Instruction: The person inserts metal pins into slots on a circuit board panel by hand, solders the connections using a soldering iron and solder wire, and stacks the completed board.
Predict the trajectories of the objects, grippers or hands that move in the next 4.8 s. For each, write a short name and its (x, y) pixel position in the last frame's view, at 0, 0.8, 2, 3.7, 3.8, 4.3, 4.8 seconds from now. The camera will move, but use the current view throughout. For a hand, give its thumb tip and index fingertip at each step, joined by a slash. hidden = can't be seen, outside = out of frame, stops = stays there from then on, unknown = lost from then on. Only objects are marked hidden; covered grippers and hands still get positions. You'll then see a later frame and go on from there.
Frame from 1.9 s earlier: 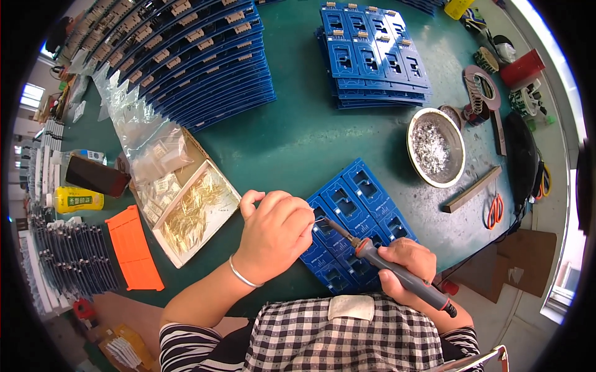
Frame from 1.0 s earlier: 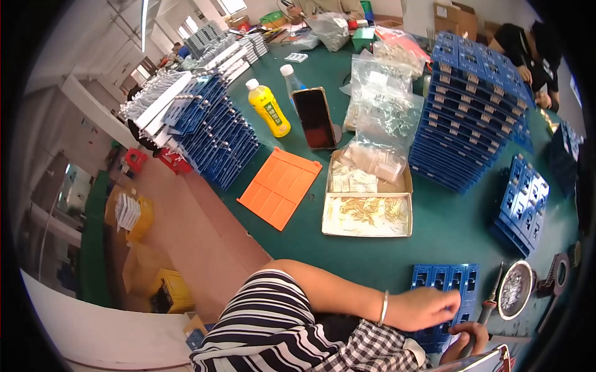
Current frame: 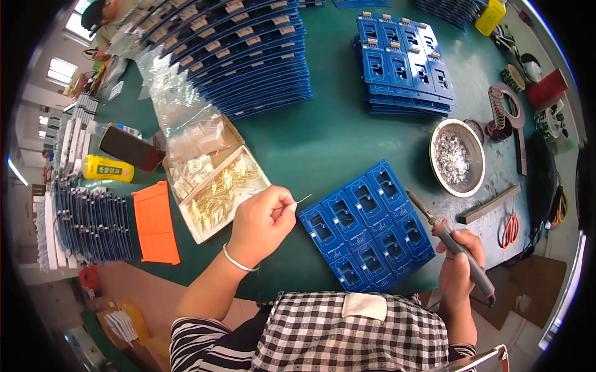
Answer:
gray and red soldering iron: (453, 245) (426, 258) (424, 246) hidden (441, 230) (446, 244) (459, 237)
thin solder wire: (304, 199) (362, 212) (362, 199) (385, 186) (384, 189) (385, 201) (372, 184)
left hand: (291, 208)/(288, 205) (345, 217)/(347, 214) (344, 204)/(348, 201) (370, 189)/(373, 185) (370, 193)/(375, 190) (372, 204)/(375, 198) (362, 188)/(363, 184)
right hand: (459, 260)/(453, 233) (417, 266)/(420, 249) (414, 252)/(417, 233) unknown

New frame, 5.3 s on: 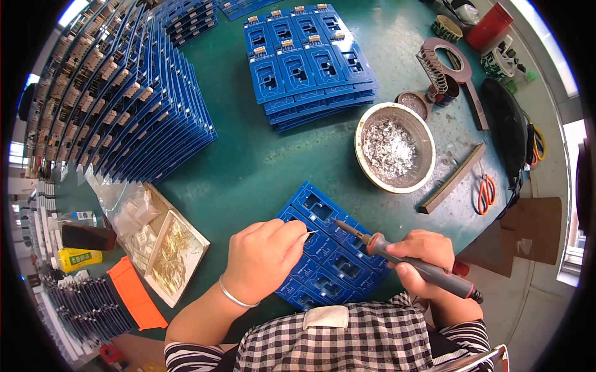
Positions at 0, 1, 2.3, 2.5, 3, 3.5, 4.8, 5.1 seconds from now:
gray and red soldering iron: (402, 257) (385, 264) (364, 322) (364, 323) (386, 308) (402, 300) (384, 303) (401, 300)
thin solder wire: (312, 232) (363, 292) (289, 300) (293, 302) (302, 286) (329, 280) (307, 281) (298, 279)
left hand: (296, 236)/(296, 235) (357, 294)/(352, 285) (272, 307)/(270, 312) (276, 311)/(272, 313) (282, 295)/(280, 298) (298, 294)/(310, 283) (288, 293)/(291, 293) (279, 289)/(281, 292)
right hand: (393, 268)/(391, 251) (367, 312)/(376, 282) (361, 333)/(359, 313) (362, 332)/(359, 314) (382, 317)/(381, 299) (403, 312)/(401, 290) (380, 312)/(375, 295) (398, 310)/(393, 290)

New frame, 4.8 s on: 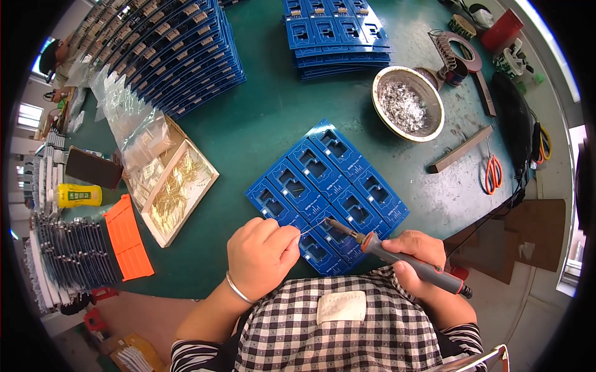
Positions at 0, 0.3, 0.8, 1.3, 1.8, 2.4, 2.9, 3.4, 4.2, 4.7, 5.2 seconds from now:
gray and red soldering iron: (393, 255) (412, 250) (413, 236) (440, 224) (429, 233) (413, 234) (441, 216) (430, 219) (437, 231) (437, 230) (442, 244)
thin solder wire: (312, 227) (304, 220) (331, 207) (354, 213) (341, 208) (333, 206) (346, 183) (353, 185) (364, 193) (363, 201) (370, 207)
left hand: (290, 239)/(294, 237) (282, 230)/(285, 230) (307, 217)/(310, 216) (333, 224)/(350, 198) (319, 219)/(323, 209) (316, 214)/(313, 212) (325, 190)/(325, 188) (336, 194)/(334, 190) (346, 200)/(345, 196) (348, 207)/(348, 202) (352, 212)/(352, 208)
right hand: (388, 265)/(384, 244) (409, 261)/(404, 239) (409, 246)/(405, 225) (448, 235)/(439, 211) (428, 243)/(423, 223) (410, 244)/(405, 223) (438, 226)/(433, 204) (425, 228)/(421, 207) (430, 238)/(430, 220) (432, 238)/(431, 220) (436, 253)/(435, 233)

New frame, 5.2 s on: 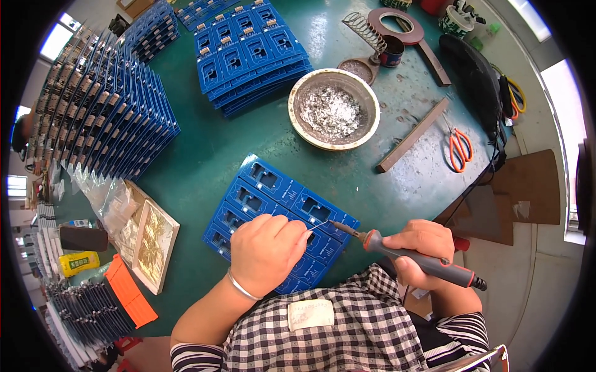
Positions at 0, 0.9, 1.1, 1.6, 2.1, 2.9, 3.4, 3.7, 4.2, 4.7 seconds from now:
gray and red soldering iron: (399, 251) (380, 262) (376, 262) (373, 262) (388, 273) (377, 287) (367, 291) (376, 296) (355, 307) (359, 307)
thin solder wire: (318, 226) (299, 242) (298, 237) (299, 235) (309, 249) (291, 264) (295, 266) (281, 270) (282, 285) (266, 278)
left hand: (301, 235)/(298, 232) (285, 250)/(284, 247) (286, 244)/(285, 243) (289, 244)/(287, 242) (299, 257)/(297, 254) (281, 271)/(279, 269) (286, 271)/(284, 271) (271, 277)/(268, 277) (274, 289)/(271, 293) (258, 283)/(254, 283)
right hand: (393, 262)/(389, 241) (375, 274)/(370, 252) (371, 273)/(367, 252) (367, 272)/(362, 251) (382, 284)/(378, 265) (374, 298)/(369, 279) (362, 301)/(357, 283) (370, 305)/(367, 287) (350, 318)/(345, 300) (353, 319)/(347, 300)

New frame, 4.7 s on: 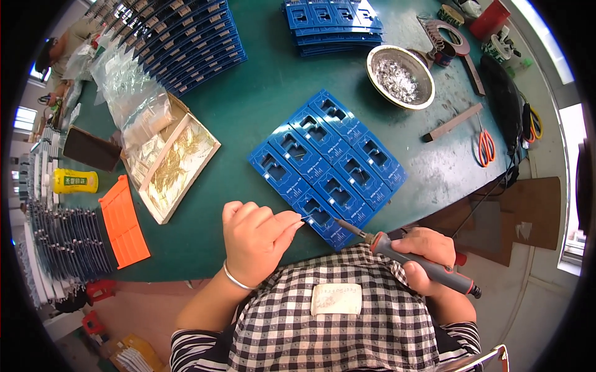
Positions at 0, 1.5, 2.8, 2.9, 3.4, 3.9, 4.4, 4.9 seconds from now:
gray and red soldering iron: (405, 255) (417, 234) (425, 228) (433, 217) (433, 204) (486, 140) (469, 121) (472, 128)
thin solder wire: (306, 218) (317, 197) (328, 191) (329, 186) (349, 175) (292, 165) (301, 184) (309, 200)
left hand: (293, 224)/(293, 220) (307, 202)/(306, 201) (314, 200)/(315, 199) (316, 194)/(317, 193) (337, 184)/(339, 183) (278, 172)/(281, 168) (322, 243)/(313, 220) (339, 244)/(324, 216)
right hand: (397, 268)/(393, 247) (406, 244)/(406, 222) (410, 242)/(409, 219) (418, 233)/(418, 210) (417, 220)/(416, 198) (494, 149)/(493, 146) (486, 138)/(468, 123) (391, 182)/(415, 138)

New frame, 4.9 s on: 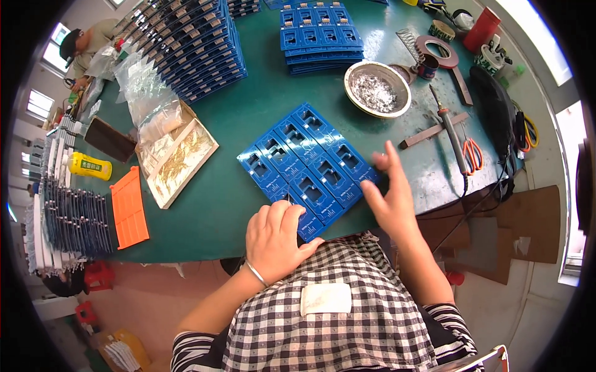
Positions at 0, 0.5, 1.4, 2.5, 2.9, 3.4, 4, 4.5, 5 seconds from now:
thin solder wire: (289, 198) (221, 142) hidden (233, 101) hidden hidden hidden hidden hidden
blue circuit board panel: (307, 169) (294, 172) (316, 176) (295, 166) (355, 70) (244, 109) (158, 133) (185, 135) (229, 129)
short stack of blue circuit board panels: (320, 35) (320, 35) (320, 35) (320, 35) (320, 35) (320, 35) (320, 35) (326, 32) (362, 18)
left hand: (315, 241)/(300, 212) (248, 181)/(235, 162) (252, 154)/(250, 140) (240, 143)/(240, 117) (191, 140)/(213, 141) (208, 176)/(230, 172) (136, 191)/(137, 173) (151, 188)/(154, 171) (182, 168)/(191, 157)
right hand: (366, 186)/(390, 145) (339, 148)/(333, 121) (331, 128)/(317, 104) (353, 219)/(345, 184) (326, 190)/(307, 150) (275, 212)/(233, 186) (296, 83)/(281, 64) (298, 76)/(295, 73) (341, 53)/(332, 46)

